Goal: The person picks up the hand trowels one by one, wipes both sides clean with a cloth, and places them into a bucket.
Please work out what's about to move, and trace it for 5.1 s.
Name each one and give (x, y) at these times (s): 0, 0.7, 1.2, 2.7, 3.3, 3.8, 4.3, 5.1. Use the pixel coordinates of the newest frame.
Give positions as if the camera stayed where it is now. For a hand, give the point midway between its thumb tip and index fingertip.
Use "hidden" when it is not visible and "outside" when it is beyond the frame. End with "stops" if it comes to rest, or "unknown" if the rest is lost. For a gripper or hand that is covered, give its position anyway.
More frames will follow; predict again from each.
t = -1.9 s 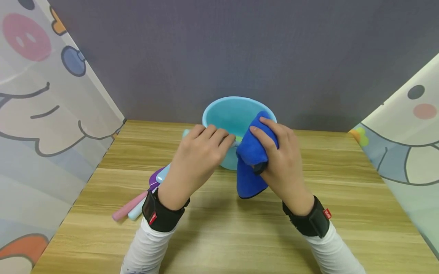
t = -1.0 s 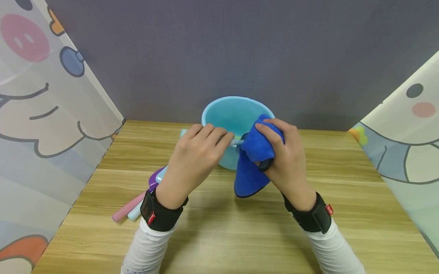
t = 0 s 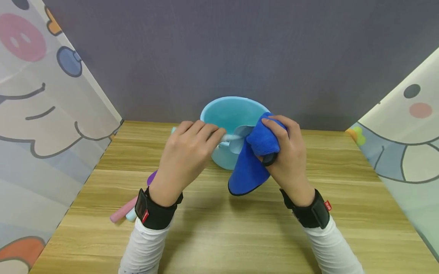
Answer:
blue cloth with black trim: (255, 154) (255, 153) (257, 152) (266, 149) (280, 139) (290, 133) (311, 151) (233, 151)
light blue square-bladed trowel: (228, 138) (224, 136) (221, 134) (219, 133) (219, 134) (217, 136) (227, 150) (194, 137)
left hand: (218, 131) (214, 130) (211, 128) (212, 130) (211, 131) (212, 136) (221, 152) (212, 139)
right hand: (263, 133) (264, 131) (265, 131) (275, 126) (290, 118) (305, 113) (313, 149) (226, 166)

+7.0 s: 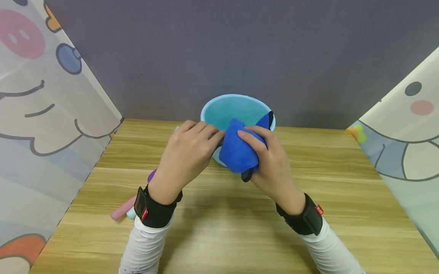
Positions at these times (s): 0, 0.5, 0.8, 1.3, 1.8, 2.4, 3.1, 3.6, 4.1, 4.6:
blue cloth with black trim: (244, 146) (247, 145) (248, 144) (245, 143) (245, 143) (247, 141) (257, 135) (262, 132) (266, 131) (268, 128)
light blue square-bladed trowel: (178, 128) (224, 139) (225, 138) (224, 138) (224, 138) (225, 138) (222, 137) stops
right hand: (240, 148) (246, 144) (249, 143) (250, 141) (250, 140) (254, 138) (264, 131) (267, 130) (270, 128) (272, 126)

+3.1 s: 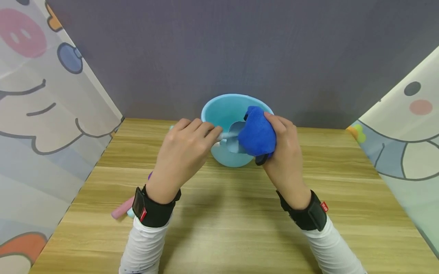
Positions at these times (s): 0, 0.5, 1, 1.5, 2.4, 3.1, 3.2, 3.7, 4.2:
blue cloth with black trim: (258, 134) (262, 131) (266, 130) (269, 128) (283, 121) (297, 118) (298, 117) (294, 118) hidden
light blue square-bladed trowel: (224, 136) (223, 135) (222, 135) (222, 134) (215, 129) (229, 119) (231, 119) (241, 126) hidden
left hand: (216, 133) (215, 134) (215, 134) (215, 133) (208, 129) (223, 123) (227, 122) (234, 128) unknown
right hand: (264, 130) (268, 129) (271, 128) (273, 125) (291, 117) (305, 114) stops

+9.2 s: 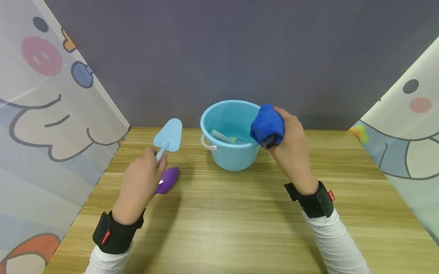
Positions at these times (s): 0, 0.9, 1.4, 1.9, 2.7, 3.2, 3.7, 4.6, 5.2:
blue cloth with black trim: (268, 126) (277, 118) (248, 119) (251, 125) (257, 124) (260, 123) (260, 122) (264, 120) (266, 118)
light blue pointed trowel: (160, 155) (227, 129) (225, 138) (231, 139) (233, 141) (231, 137) (229, 137) (226, 135) (223, 134)
left hand: (156, 160) (219, 137) (221, 140) (226, 147) (227, 150) (223, 146) (221, 145) (217, 144) (214, 143)
right hand: (271, 124) (278, 115) (248, 115) (252, 122) (257, 120) (261, 117) (262, 117) (267, 114) (270, 114)

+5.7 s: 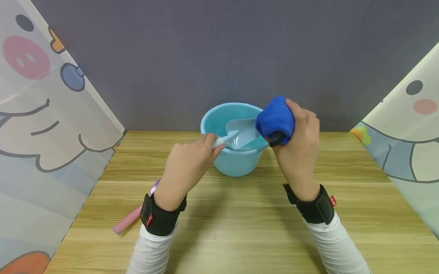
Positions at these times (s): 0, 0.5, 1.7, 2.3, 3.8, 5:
blue cloth with black trim: (276, 121) (289, 118) (236, 148) (240, 145) (254, 135) (272, 124)
light blue pointed trowel: (224, 139) (219, 138) hidden (214, 138) (216, 138) (212, 136)
left hand: (215, 147) (213, 145) (207, 154) (210, 149) (207, 145) (204, 140)
right hand: (282, 115) (292, 110) (220, 160) (227, 151) (242, 140) (265, 122)

